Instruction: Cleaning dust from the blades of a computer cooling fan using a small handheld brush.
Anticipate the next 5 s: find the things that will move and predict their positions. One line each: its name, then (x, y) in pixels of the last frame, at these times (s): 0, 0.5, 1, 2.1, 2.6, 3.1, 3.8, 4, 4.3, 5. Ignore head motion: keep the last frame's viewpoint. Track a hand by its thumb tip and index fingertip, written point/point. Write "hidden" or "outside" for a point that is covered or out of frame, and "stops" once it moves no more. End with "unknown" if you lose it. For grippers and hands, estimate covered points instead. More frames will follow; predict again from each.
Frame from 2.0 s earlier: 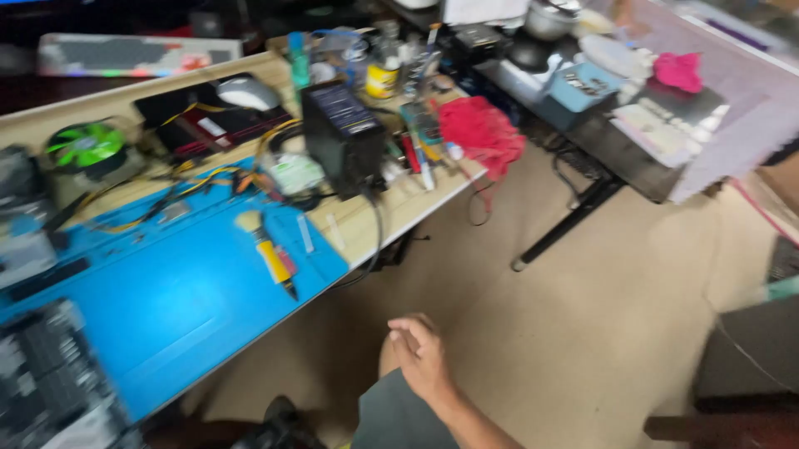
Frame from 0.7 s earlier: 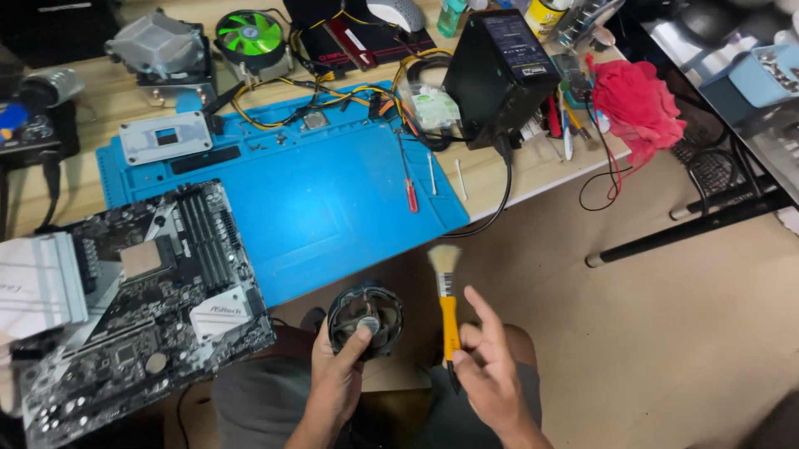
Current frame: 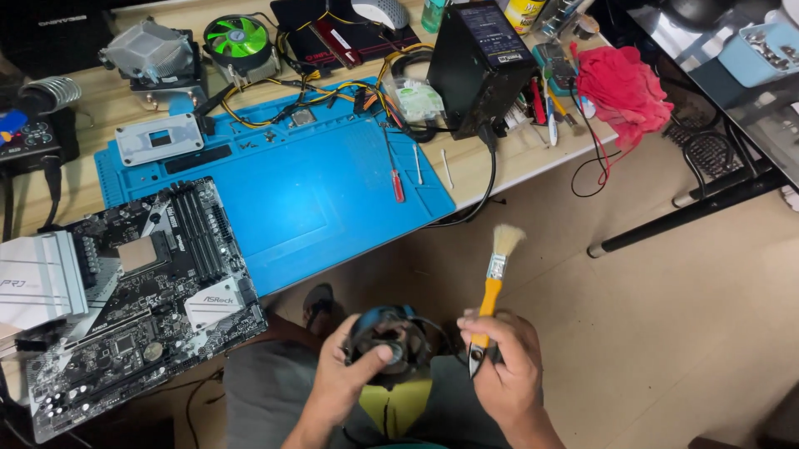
yellow-handled brush: (491, 297) (442, 307) (448, 318) (476, 319) (454, 368) (436, 355) (428, 355) (430, 354) (441, 363) (433, 374)
round black cooling fan: (388, 344) (390, 350) (398, 353) (380, 341) (379, 332) (374, 327) (363, 333) stops
left hand: (390, 347)/(386, 329) (392, 353)/(378, 327) (400, 355)/(389, 341) (380, 335)/(370, 323) (379, 326)/(370, 319) (376, 321)/(370, 319) (361, 323)/(361, 318) (362, 325)/(360, 317) (376, 335)/(369, 322) (368, 331)/(360, 326)
right hand: (465, 330)/(460, 325) (438, 352)/(437, 331) (447, 359)/(443, 338) (493, 354)/(479, 324) (463, 386)/(457, 373) (442, 364)/(435, 356) (433, 361)/(426, 356) (434, 360)/(429, 355) (428, 364)/(422, 356) (425, 366)/(420, 357)

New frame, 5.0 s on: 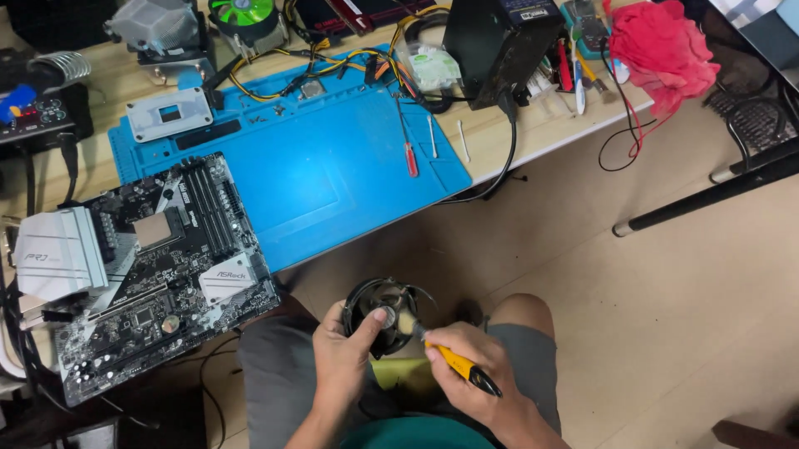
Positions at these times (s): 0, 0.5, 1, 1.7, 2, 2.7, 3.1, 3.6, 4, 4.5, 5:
yellow-handled brush: (446, 354) (444, 352) (438, 348) (477, 327) (445, 348) (437, 343) (412, 323) (431, 314) (441, 331) (435, 334) (441, 337)
round black cooling fan: (381, 316) (382, 319) (382, 317) (378, 318) (377, 321) (371, 319) (350, 311) (356, 310) (368, 310) stops
left hand: (381, 310)/(374, 305) (383, 310)/(377, 308) (386, 310)/(377, 312) (377, 309)/(370, 310) (381, 313)/(371, 314) (376, 313)/(361, 324) (355, 305)/(340, 319) (356, 303)/(350, 301) (368, 300)/(362, 297) (361, 301)/(354, 300) (370, 305)/(355, 302)
right hand: (438, 346)/(433, 337) (435, 343)/(432, 334) (432, 339)/(429, 331) (458, 324)/(461, 313) (429, 342)/(430, 343) (423, 337)/(422, 333) (397, 323)/(396, 317) (416, 321)/(413, 309) (430, 333)/(428, 317) (424, 337)/(422, 322) (427, 340)/(423, 325)

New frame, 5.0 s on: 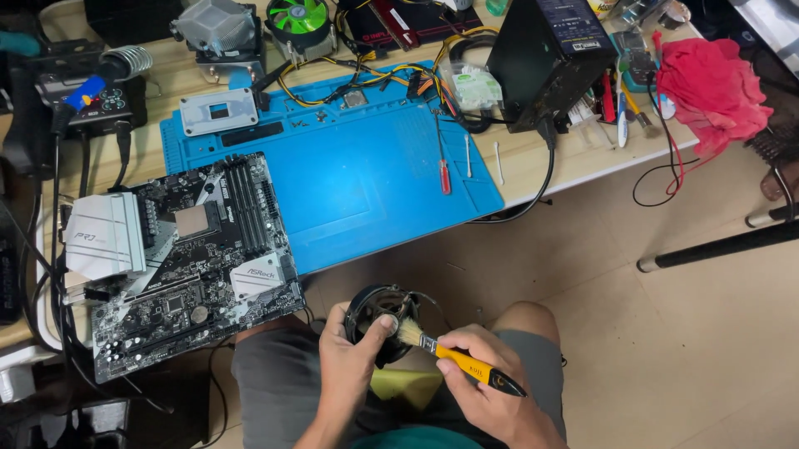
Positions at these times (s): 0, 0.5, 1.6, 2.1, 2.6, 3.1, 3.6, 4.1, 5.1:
yellow-handled brush: (458, 359) (454, 360) (456, 356) (461, 354) (460, 351) (461, 354) (441, 363) (437, 350) (436, 349)
left hand: (388, 317)/(372, 312) (383, 315)/(368, 309) (380, 316)/(368, 314) (379, 319)/(369, 318) (376, 315)/(369, 313) (379, 315)/(372, 317) (379, 317)/(359, 331) (379, 317)/(355, 335) (381, 316)/(360, 330)
right hand: (444, 360)/(440, 344) (439, 364)/(437, 346) (445, 358)/(440, 344) (447, 354)/(443, 341) (444, 350)/(440, 337) (444, 348)/(445, 332) (426, 356)/(426, 346) (422, 348)/(424, 338) (420, 347)/(423, 339)

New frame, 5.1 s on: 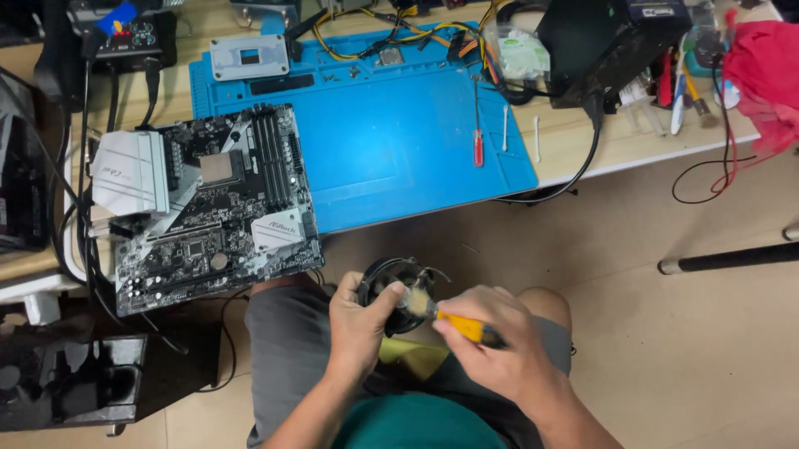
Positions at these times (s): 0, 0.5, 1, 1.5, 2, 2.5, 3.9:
yellow-handled brush: (453, 322) (453, 316) (448, 314) (446, 328) (510, 320) (512, 318) (494, 314)
left hand: (398, 285)/(375, 296) (392, 284)/(379, 282) (388, 290)/(378, 290) (391, 290)/(383, 293) (386, 283)/(381, 278) (396, 280)/(389, 282) (391, 287)/(381, 283)
right hand: (436, 318)/(441, 311) (434, 320)/(437, 312) (432, 318)/(433, 311) (438, 319)/(440, 311) (487, 316)/(491, 303) (491, 312)/(494, 299) (474, 311)/(478, 304)

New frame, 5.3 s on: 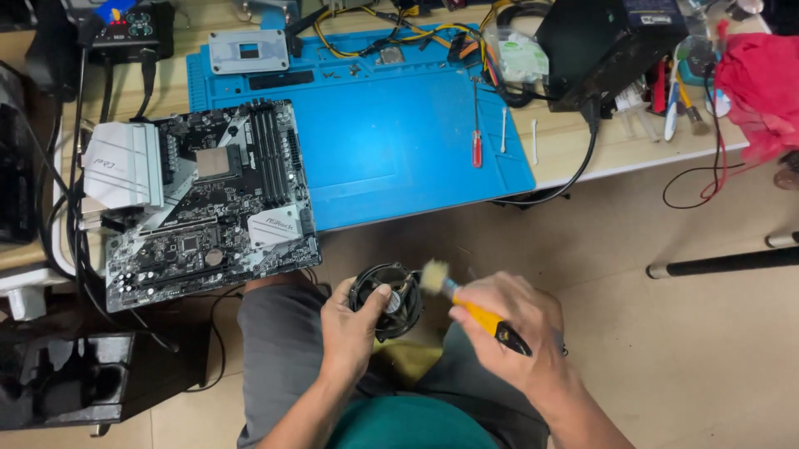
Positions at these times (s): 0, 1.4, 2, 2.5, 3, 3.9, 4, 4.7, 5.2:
yellow-handled brush: (473, 309) (471, 330) (486, 320) (560, 318) (525, 351) (528, 429) (518, 413) (531, 415) (531, 409)
round black cooling fan: (386, 301) (409, 288) (421, 281) (429, 287) (458, 302) (441, 336) (440, 337) (435, 326) (433, 328)
left hand: (384, 287)/(382, 285) (409, 284)/(402, 277) (414, 276)/(411, 266) (423, 280)/(419, 276) (454, 291)/(447, 283) (437, 325)/(426, 323) (436, 324)/(426, 325) (430, 315)/(423, 315) (427, 315)/(420, 315)
right hand: (445, 316)/(446, 305) (457, 327)/(459, 314) (481, 317)/(480, 307) (543, 316)/(545, 299) (512, 344)/(510, 335) (511, 419)/(515, 402) (510, 413)/(518, 397) (511, 407)/(513, 389) (508, 405)/(518, 388)

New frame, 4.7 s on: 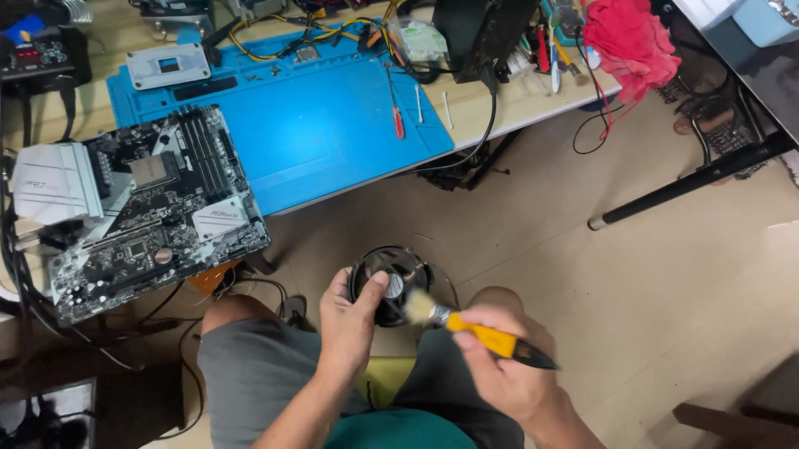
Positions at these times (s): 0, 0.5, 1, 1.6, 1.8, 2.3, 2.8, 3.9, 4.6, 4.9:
yellow-handled brush: (478, 333) (475, 326) (466, 330) (471, 304) (463, 277) (435, 324) (466, 317) (452, 301) (470, 287) (498, 292)
round black cooling fan: (390, 286) (389, 288) (390, 288) (383, 295) (388, 306) (383, 298) stops
left hand: (382, 276)/(377, 279) (380, 277)/(375, 280) (380, 276)/(375, 284) (380, 282)/(375, 281) (390, 293)/(380, 296) (379, 284)/(371, 288) (379, 284)/(376, 281) stops
right hand: (460, 331)/(460, 316) (457, 328)/(462, 311) (447, 328)/(453, 312) (457, 307)/(456, 293) (455, 288)/(453, 273) (430, 321)/(429, 309) (446, 317)/(451, 303) (432, 307)/(437, 300) (462, 289)/(462, 280) (484, 294)/(485, 278)

